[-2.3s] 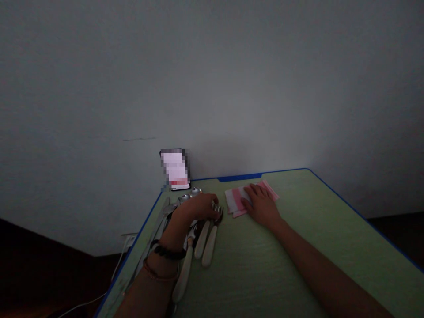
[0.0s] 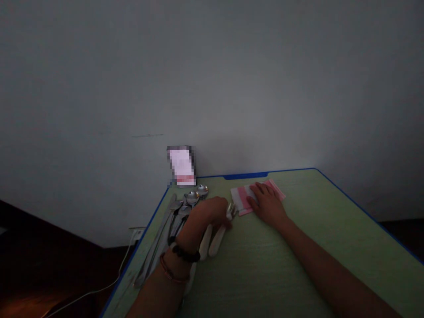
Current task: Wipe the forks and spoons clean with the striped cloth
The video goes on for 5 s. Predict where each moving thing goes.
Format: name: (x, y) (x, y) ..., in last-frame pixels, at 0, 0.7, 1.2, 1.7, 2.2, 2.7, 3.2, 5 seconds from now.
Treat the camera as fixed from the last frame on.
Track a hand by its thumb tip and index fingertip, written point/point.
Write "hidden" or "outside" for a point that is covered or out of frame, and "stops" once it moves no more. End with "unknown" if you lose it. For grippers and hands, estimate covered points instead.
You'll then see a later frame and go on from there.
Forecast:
white-handled fork: (221, 231) (219, 225) (220, 224) (221, 222) (222, 220) (225, 214) (231, 194) (243, 159)
pink and white striped cloth: (257, 196) (257, 196) (255, 191) (255, 190) (254, 178) (254, 180) (258, 176) hidden
left hand: (230, 230)/(222, 226) (227, 216)/(226, 210) unknown
right hand: (251, 198)/(251, 187) (249, 198)/(251, 195) (248, 202)/(245, 192) (253, 198)/(246, 190) (259, 186)/(254, 181) (263, 183)/(256, 179) (269, 179)/(256, 174) unknown

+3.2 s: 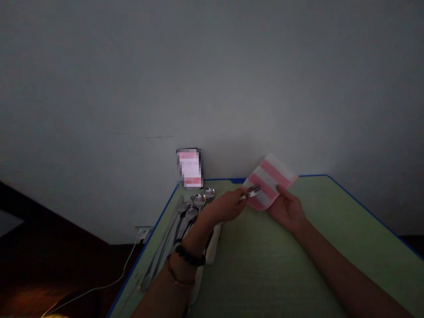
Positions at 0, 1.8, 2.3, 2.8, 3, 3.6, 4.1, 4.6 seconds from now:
white-handled fork: (241, 199) (256, 165) (266, 158) (267, 157) (265, 153) hidden hidden (260, 163)
pink and white striped cloth: (269, 181) hidden hidden (290, 146) (294, 137) (275, 138) (272, 141) (271, 137)
left hand: (248, 199)/(249, 198) (262, 163)/(260, 181) (273, 164)/(271, 188) (273, 159)/(271, 176) (272, 158)/(271, 177) (278, 161)/(273, 184) (276, 160)/(273, 183) (267, 171)/(265, 189)

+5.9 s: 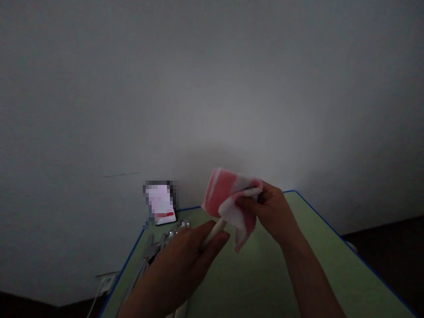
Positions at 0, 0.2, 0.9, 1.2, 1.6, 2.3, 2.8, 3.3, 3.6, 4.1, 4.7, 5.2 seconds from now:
white-handled fork: (220, 225) (229, 221) (214, 211) (214, 203) (215, 215) (219, 223) (222, 226) (232, 229) (226, 233) (212, 230) (217, 221) (221, 218)
pink and white striped cloth: (232, 201) (231, 196) (224, 199) (224, 206) (228, 205) (238, 213) (246, 223) (260, 228) (251, 230) (236, 234) (223, 207) (230, 198)
left hand: (227, 239)/(221, 253) (232, 237)/(230, 259) (219, 219)/(219, 222) (214, 211)/(214, 217) (212, 229)/(210, 248) (221, 236)/(207, 259) (228, 237)/(218, 259) (236, 244)/(224, 266) (232, 245)/(224, 267) (214, 241)/(208, 253) (223, 230)/(218, 250) (224, 231)/(217, 251)
right hand: (237, 201)/(238, 195) (243, 186)/(239, 194) (230, 194)/(228, 187) (231, 195)/(226, 196) (233, 200)/(230, 192) (241, 199)/(237, 199) (245, 204)/(242, 207) (260, 210)/(257, 214) (252, 210)/(248, 211) (231, 221)/(237, 222) (228, 200)/(225, 195) (248, 188)/(235, 190)

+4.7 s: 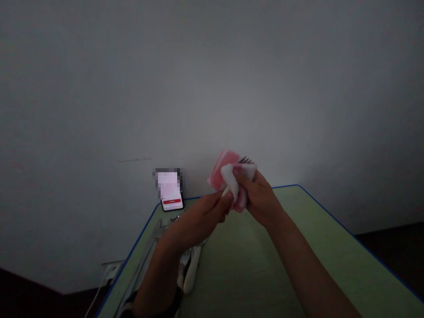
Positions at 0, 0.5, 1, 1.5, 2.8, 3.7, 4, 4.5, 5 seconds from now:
white-handled fork: (227, 190) (230, 187) (214, 192) (214, 200) (221, 193) (220, 190) (212, 196) (229, 187) (232, 187)
pink and white striped cloth: (232, 178) (238, 172) (233, 191) (236, 192) (241, 199) (234, 184) (243, 200) (248, 179) (234, 178)
left hand: (233, 196)/(227, 216) (233, 196)/(227, 216) (220, 200)/(216, 218) (220, 206)/(204, 227) (225, 198)/(218, 202) (220, 186)/(220, 205) (224, 196)/(216, 209) (229, 196)/(228, 202) (235, 198)/(236, 203)
right hand: (237, 170)/(234, 169) (256, 160)/(243, 166) (232, 183)/(226, 182) (234, 186)/(233, 186) (233, 190)/(231, 189) (239, 167)/(232, 171) (240, 187)/(236, 190) (247, 165)/(246, 165) (239, 168)/(234, 172)

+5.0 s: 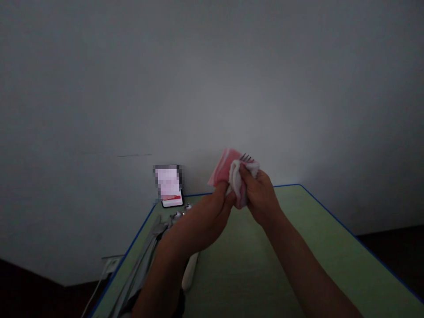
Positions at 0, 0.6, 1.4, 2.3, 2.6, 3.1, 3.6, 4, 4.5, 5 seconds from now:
white-handled fork: (232, 184) (223, 180) (243, 194) (237, 202) (235, 206) (234, 200) (233, 193) (229, 194) (237, 193) (234, 188)
pink and white striped cloth: (234, 175) (229, 195) (241, 205) (250, 218) (247, 219) (245, 211) (249, 209) (254, 214) (251, 210) (247, 205)
left hand: (235, 195)/(236, 200) (223, 179)/(222, 177) (221, 178)/(217, 181) (218, 189)/(214, 192) (227, 200)/(223, 213) (229, 196)/(226, 207) (218, 181)/(218, 183) (211, 179)/(208, 184) (222, 181)/(221, 186) (229, 195)/(228, 168)
right hand: (240, 165)/(235, 169) (230, 185)/(225, 189) (238, 197)/(241, 206) (244, 216)/(243, 215) (240, 215)/(241, 218) (234, 207)/(241, 211) (241, 205)/(235, 205) (243, 211)/(241, 212) (238, 207)/(245, 212) (238, 194)/(243, 206)

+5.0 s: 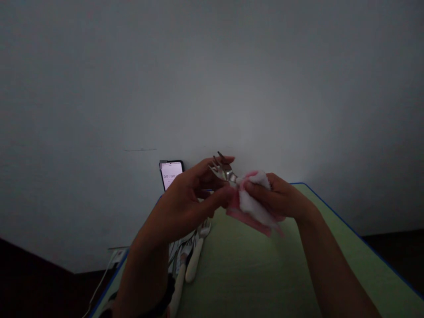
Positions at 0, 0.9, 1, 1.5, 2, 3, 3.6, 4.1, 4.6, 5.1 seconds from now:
white-handled fork: (239, 184) (209, 165) (210, 164) (228, 179) (229, 171) (237, 190) (239, 189) (232, 177) (237, 183) (225, 178)
pink and white striped cloth: (252, 201) (251, 184) (251, 185) (257, 166) (249, 169) (242, 169) (240, 164) (251, 161) (253, 185) (241, 177)
left hand: (235, 190)/(233, 164) (219, 170)/(216, 164) (222, 170)/(222, 164) (230, 172)/(237, 185) (235, 174)/(235, 180) (251, 199)/(249, 202) (251, 191)/(251, 199) (246, 180)/(239, 175) (239, 191)/(233, 181) (224, 187)/(215, 190)
right hand: (244, 189)/(248, 202) (248, 167)/(240, 172) (247, 167)/(240, 174) (267, 158)/(255, 153) (256, 164)/(250, 158) (254, 159)/(241, 162) (250, 161)/(240, 164) (257, 156)/(250, 163) (250, 185)/(244, 179) (244, 175)/(240, 180)

